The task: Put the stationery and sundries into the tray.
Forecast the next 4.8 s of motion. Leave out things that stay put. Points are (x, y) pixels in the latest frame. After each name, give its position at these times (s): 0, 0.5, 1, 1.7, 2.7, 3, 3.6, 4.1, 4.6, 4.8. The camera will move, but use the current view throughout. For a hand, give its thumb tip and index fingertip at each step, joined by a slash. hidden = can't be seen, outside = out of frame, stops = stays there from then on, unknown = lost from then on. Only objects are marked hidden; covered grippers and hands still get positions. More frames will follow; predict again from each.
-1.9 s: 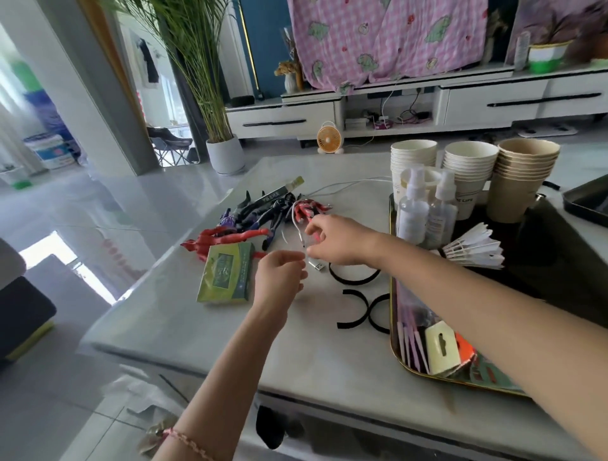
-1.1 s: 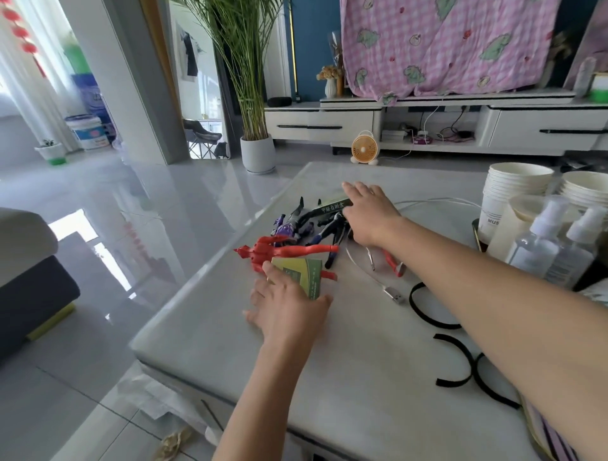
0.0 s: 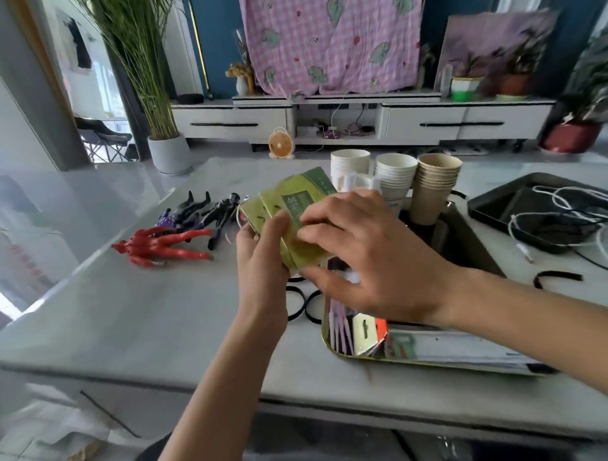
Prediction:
green flat packet: (258, 217) (430, 231) (416, 226) (421, 243) (416, 233) stops
green flat packet: (301, 211) (441, 249) (430, 230) (418, 232) (416, 221) stops
large dark gold-rimmed tray: (427, 285) (427, 285) (427, 285) (427, 285) (427, 285) (427, 285) (401, 278) (411, 266) (422, 267) (422, 267)
left hand: (286, 207)/(287, 213) (428, 214)/(428, 213) (341, 222)/(358, 210) (359, 242)/(372, 232) (356, 254)/(359, 239) (348, 261)/(342, 238) (334, 271)/(328, 250) (332, 267)/(330, 248) (440, 282)/(458, 256) (550, 286)/(574, 265)
right hand: (303, 261)/(299, 231) (467, 247)/(446, 238) (433, 228)/(442, 225) (427, 212)/(436, 220) (464, 213)/(465, 229) (480, 252)/(493, 265) (473, 240)/(472, 246) (469, 224)/(478, 248) outside outside

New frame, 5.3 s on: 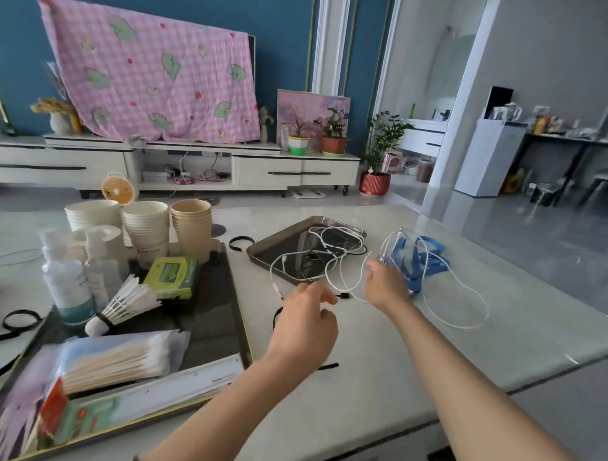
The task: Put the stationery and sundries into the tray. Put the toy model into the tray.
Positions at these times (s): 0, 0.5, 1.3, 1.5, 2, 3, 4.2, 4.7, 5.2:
lilac hairbrush: (388, 261) (385, 258) (261, 228) (212, 277) stops
red and silver action figure: outside outside outside outside outside outside outside outside (234, 280)
left hand: (315, 301)/(331, 288) (278, 295)/(295, 285) (158, 282)/(173, 262) (126, 291)/(141, 268) (114, 289)/(131, 272) outside outside outside (182, 412)/(203, 382)
right hand: (373, 275)/(367, 272) (390, 260)/(398, 253) (272, 206)/(283, 212) (205, 282)/(218, 277) (188, 307)/(192, 289) outside outside outside (266, 278)/(257, 273)

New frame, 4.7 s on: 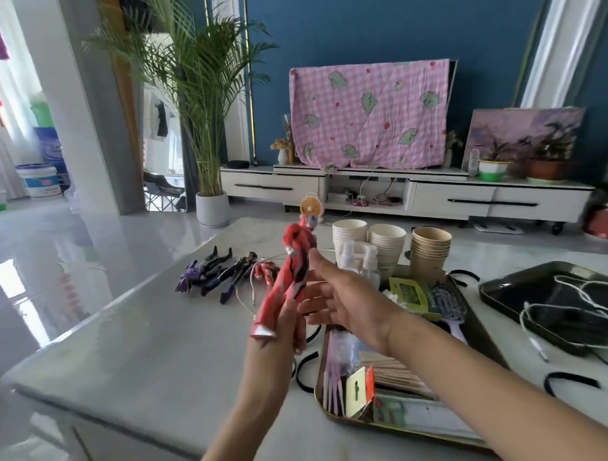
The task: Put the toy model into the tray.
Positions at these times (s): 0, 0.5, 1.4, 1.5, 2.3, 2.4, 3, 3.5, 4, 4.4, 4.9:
red and silver action figure: (290, 271) (563, 327) (588, 364) (575, 365) outside outside (565, 317) (492, 319) (434, 336) (433, 360) (434, 378)
small dark gold-rimmed tray: (551, 304) (551, 304) (551, 304) (551, 304) (550, 309) (562, 315) (602, 331) stops
black curved strap: (553, 382) (553, 382) (553, 382) (553, 382) (553, 382) outside outside stops
left hand: (292, 297)/(303, 283) outside/(533, 444) (475, 435)/(501, 430) (483, 427)/(507, 426) (582, 350)/(565, 333) outside/(590, 350) (576, 327)/(562, 326) (455, 350)/(462, 337) (398, 284)/(397, 284) (388, 316)/(389, 330) (404, 338)/(401, 346)
right hand: (307, 251)/(286, 285) (584, 341)/(585, 334) outside (604, 353)/(595, 366) outside outside (592, 322)/(593, 322) (516, 315)/(501, 310) (435, 302)/(421, 302) (415, 330)/(417, 332) (423, 341)/(427, 341)

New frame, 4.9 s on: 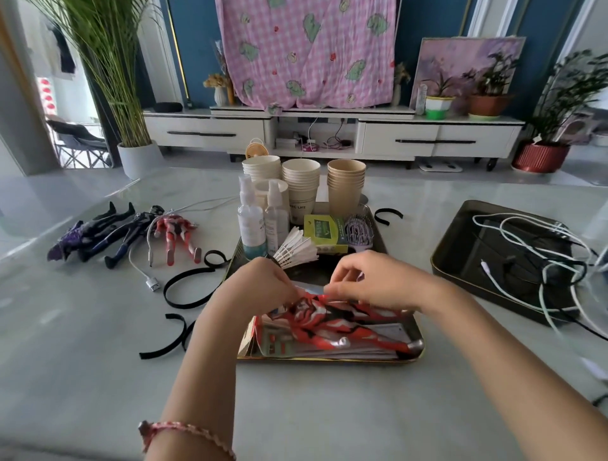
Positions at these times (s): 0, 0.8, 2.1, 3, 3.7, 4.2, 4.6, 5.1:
red and silver action figure: (176, 234) (176, 234) (176, 234) (213, 226) (328, 281) (306, 276) stops
left hand: (300, 286)/(299, 295) (310, 300)/(290, 312) (116, 262)/(113, 242) (99, 263)/(95, 248) (301, 269)/(317, 258) (263, 255)/(269, 234) (91, 294)/(98, 271) (86, 263)/(61, 238)
right hand: (317, 287)/(325, 286) (333, 332)/(329, 303) (173, 250)/(165, 250) (216, 196)/(210, 200) (378, 278)/(364, 277) (370, 240)/(353, 242) (214, 253)/(202, 258) (88, 270)/(97, 243)

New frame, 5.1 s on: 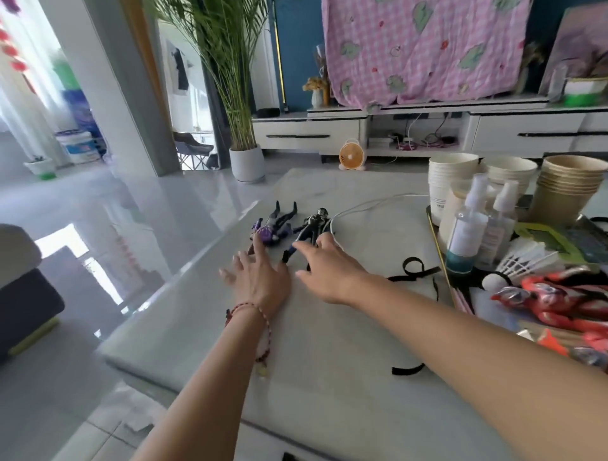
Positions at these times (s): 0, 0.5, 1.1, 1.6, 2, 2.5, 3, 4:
purple and black action figure: (273, 227) (257, 239) (284, 172) (402, 273) (407, 359) (375, 309) (279, 343) outside
black and blue action figure: (310, 231) (305, 241) (503, 245) outside (589, 254) (525, 220) (412, 389) outside
white USB cable: (333, 221) (333, 221) (436, 288) (517, 311) (518, 308) (515, 279) outside outside
left hand: (279, 260)/(256, 234) (243, 257)/(240, 252) (236, 76)/(241, 123) (504, 173)/(493, 168) (481, 287)/(480, 293) (464, 217)/(445, 242) (352, 262)/(347, 278) (599, 98)/outside
right hand: (296, 268)/(295, 242) (323, 261)/(315, 269) outside/(599, 258) outside outside (548, 296)/(525, 295) (470, 331)/(438, 297) outside

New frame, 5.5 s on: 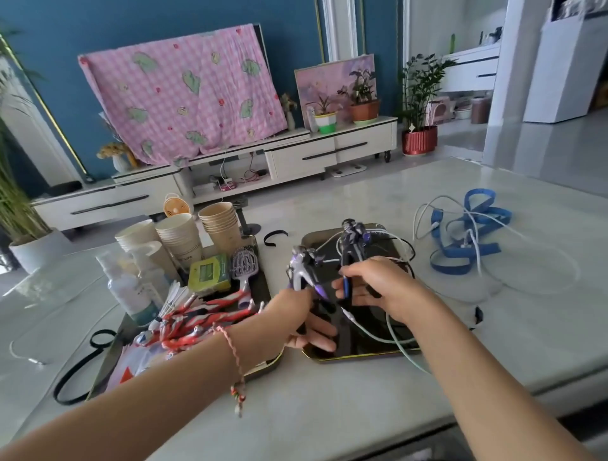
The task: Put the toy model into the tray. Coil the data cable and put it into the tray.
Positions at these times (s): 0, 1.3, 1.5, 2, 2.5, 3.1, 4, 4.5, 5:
purple and black action figure: (304, 280) (316, 252) (313, 243) (311, 249) (289, 243) stops
black and blue action figure: (351, 252) (335, 242) (345, 244) (350, 251) stops
pale mint data cable: (388, 318) (388, 318) (388, 318) (385, 338) (430, 311) (433, 322) (440, 306) (385, 284) (303, 256)
black data cable: (413, 271) (413, 271) (413, 271) (426, 275) (427, 281) stops
left hand: (305, 291)/(315, 316) (306, 252)/(298, 251) (328, 249)/(331, 231) (330, 268)/(334, 238) (395, 303)/(378, 271) (402, 350)/(370, 294) (377, 304)/(383, 281) (401, 281)/(419, 306) (270, 246)/(271, 249)
right hand: (342, 271)/(338, 274) (340, 249)/(339, 254) (344, 244)/(345, 256) (382, 248)/(380, 242) (419, 227)/(432, 206) (396, 324)/(400, 304) (438, 317)/(454, 315) (381, 264)/(381, 271) (325, 253)/(320, 261)

